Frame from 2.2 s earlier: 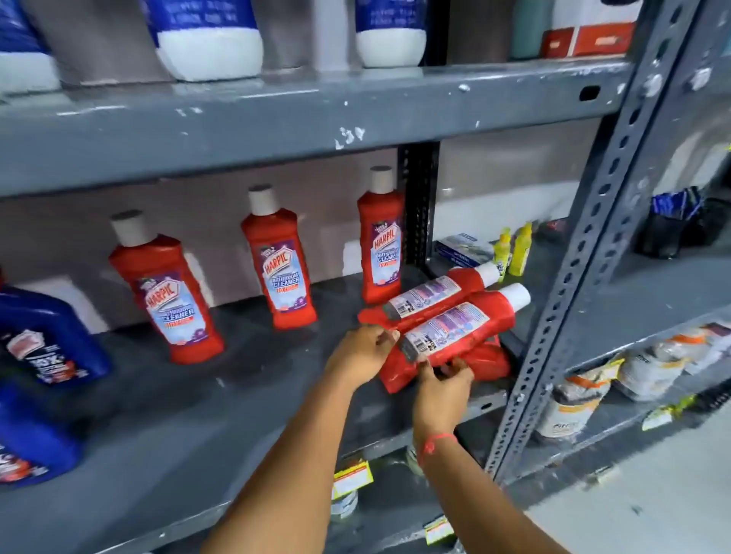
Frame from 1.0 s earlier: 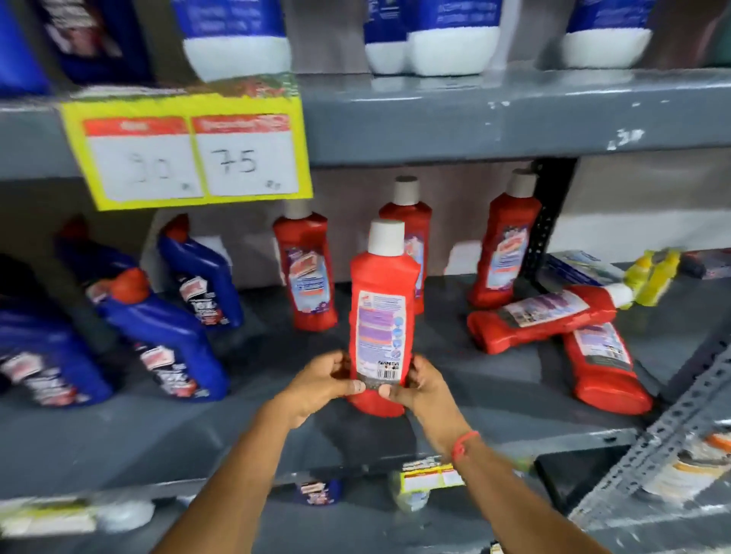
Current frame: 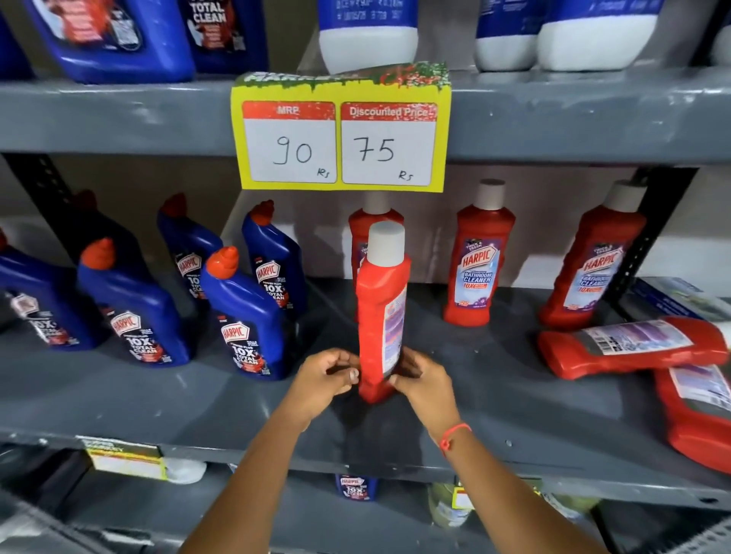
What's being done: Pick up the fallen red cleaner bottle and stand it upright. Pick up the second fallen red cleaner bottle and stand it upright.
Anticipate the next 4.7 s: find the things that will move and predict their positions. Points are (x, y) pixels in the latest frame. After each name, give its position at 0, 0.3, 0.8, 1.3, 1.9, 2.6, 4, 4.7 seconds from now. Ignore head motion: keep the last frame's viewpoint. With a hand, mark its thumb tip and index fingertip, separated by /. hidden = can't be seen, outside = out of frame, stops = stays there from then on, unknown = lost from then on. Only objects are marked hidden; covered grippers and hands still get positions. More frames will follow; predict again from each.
red Harpic cleaner bottle: (383, 315) (378, 314) (376, 310) (375, 307) stops
red Harpic cleaner bottle: (636, 345) (636, 345) (636, 345) (636, 345) (636, 345) (643, 344) (507, 311) (502, 305)
left hand: (356, 375)/(363, 367) (357, 369)/(362, 350) (357, 369)/(360, 347) (356, 368)/(352, 342) (357, 367)/(349, 344) (563, 335)/(559, 326) (468, 370)/(469, 348) (468, 366)/(471, 345)
right hand: (388, 383)/(386, 351) (360, 392)/(373, 356) (387, 385)/(378, 351) (387, 379)/(382, 347) (391, 378)/(385, 348) (610, 358)/(613, 368) (494, 364)/(499, 328) (497, 375)/(508, 362)

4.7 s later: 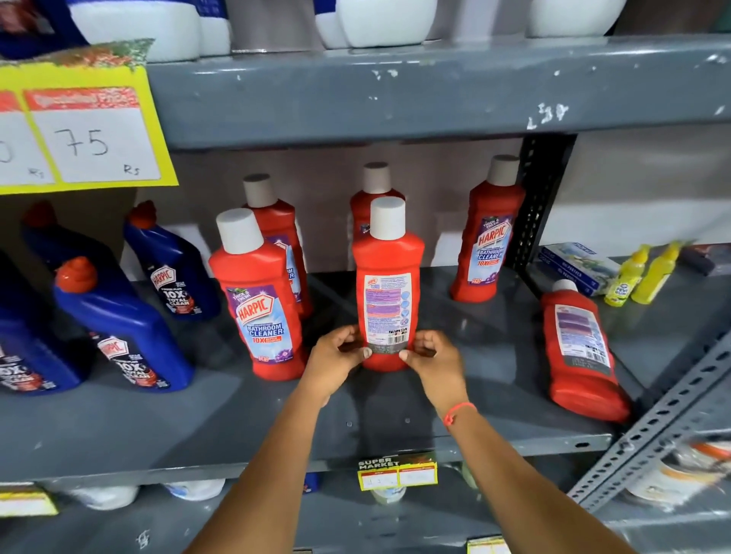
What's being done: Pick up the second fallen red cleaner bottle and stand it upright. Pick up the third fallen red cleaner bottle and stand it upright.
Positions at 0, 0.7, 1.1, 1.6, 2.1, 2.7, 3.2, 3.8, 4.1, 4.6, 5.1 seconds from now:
red Harpic cleaner bottle: (580, 350) (580, 350) (580, 350) (580, 350) (580, 350) (574, 345) (530, 329) (540, 299) (524, 282) stops
left hand: (371, 351)/(373, 330) (368, 343)/(368, 332) (374, 352)/(369, 327) (372, 353)/(367, 329) (438, 389)/(430, 392) (565, 354)/(562, 349) (513, 351)/(514, 343) (511, 342)/(516, 320) (504, 329)/(496, 307) (500, 327)/(501, 299) (475, 335)/(497, 327)
right hand: (400, 355)/(407, 342) (383, 363)/(389, 335) (399, 366)/(391, 331) (399, 364)/(388, 330) (515, 335)/(498, 318) (583, 353)/(589, 353) (537, 358)/(529, 333) (535, 350)/(554, 309) (522, 329)/(541, 287) (521, 331)/(539, 317) (480, 348)/(507, 326)

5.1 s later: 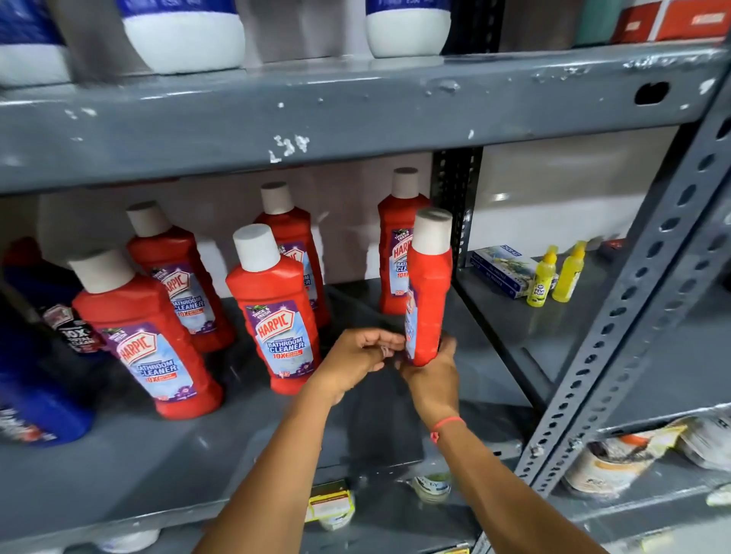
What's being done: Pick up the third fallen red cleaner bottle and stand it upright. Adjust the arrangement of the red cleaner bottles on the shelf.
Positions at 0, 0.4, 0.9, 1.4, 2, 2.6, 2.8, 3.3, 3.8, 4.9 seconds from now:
red Harpic cleaner bottle: (276, 315) (276, 315) (276, 315) (276, 315) (276, 315) (276, 315) (279, 316) (285, 326) (292, 346) (302, 345)
red Harpic cleaner bottle: (427, 291) (425, 296) (424, 292) (434, 311) (439, 325) (445, 329) stops
left hand: (387, 351)/(406, 341) (407, 361)/(405, 335) (408, 357)/(401, 342) (413, 382)/(410, 367) (416, 396)/(408, 374) (268, 379)/(254, 359) (276, 383)/(274, 365) (281, 390)/(278, 376) (282, 414)/(276, 400) (161, 407)/(167, 387)
right hand: (395, 364)/(421, 338) (422, 373)/(425, 333) (425, 367)/(427, 337) (438, 387)/(436, 359) (450, 402)/(459, 371) (314, 381)/(326, 354) (311, 388)/(312, 365) (314, 398)/(320, 374) (317, 421)/(326, 392) (196, 403)/(206, 386)

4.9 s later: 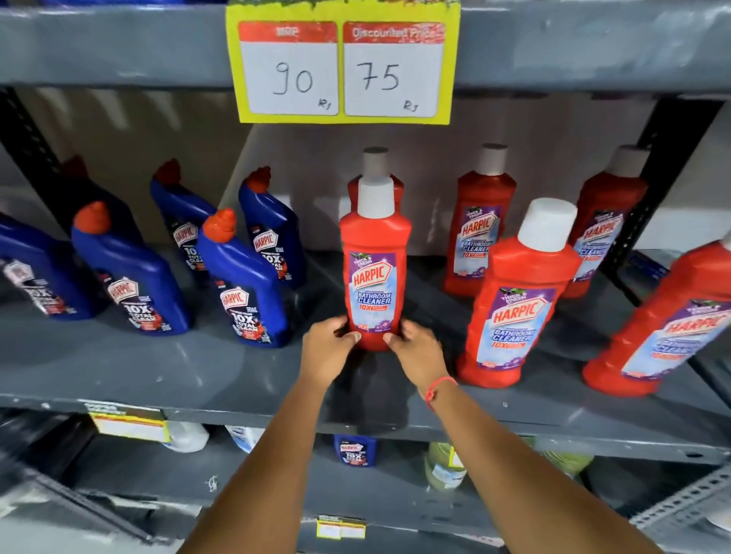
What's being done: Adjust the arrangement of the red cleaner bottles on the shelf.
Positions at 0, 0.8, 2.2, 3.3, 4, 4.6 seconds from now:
red Harpic cleaner bottle: (375, 271) (377, 299) (374, 294) stops
left hand: (357, 335)/(358, 319) (362, 366)/(356, 347) (348, 380)/(346, 357) (483, 390)/(494, 358) (467, 386)/(467, 348) (604, 403)/(586, 357)
right hand: (385, 339)/(386, 326) (391, 368)/(390, 355) (408, 386)/(416, 349) (512, 399)/(510, 354) (520, 400)/(508, 352) (666, 420)/(682, 381)

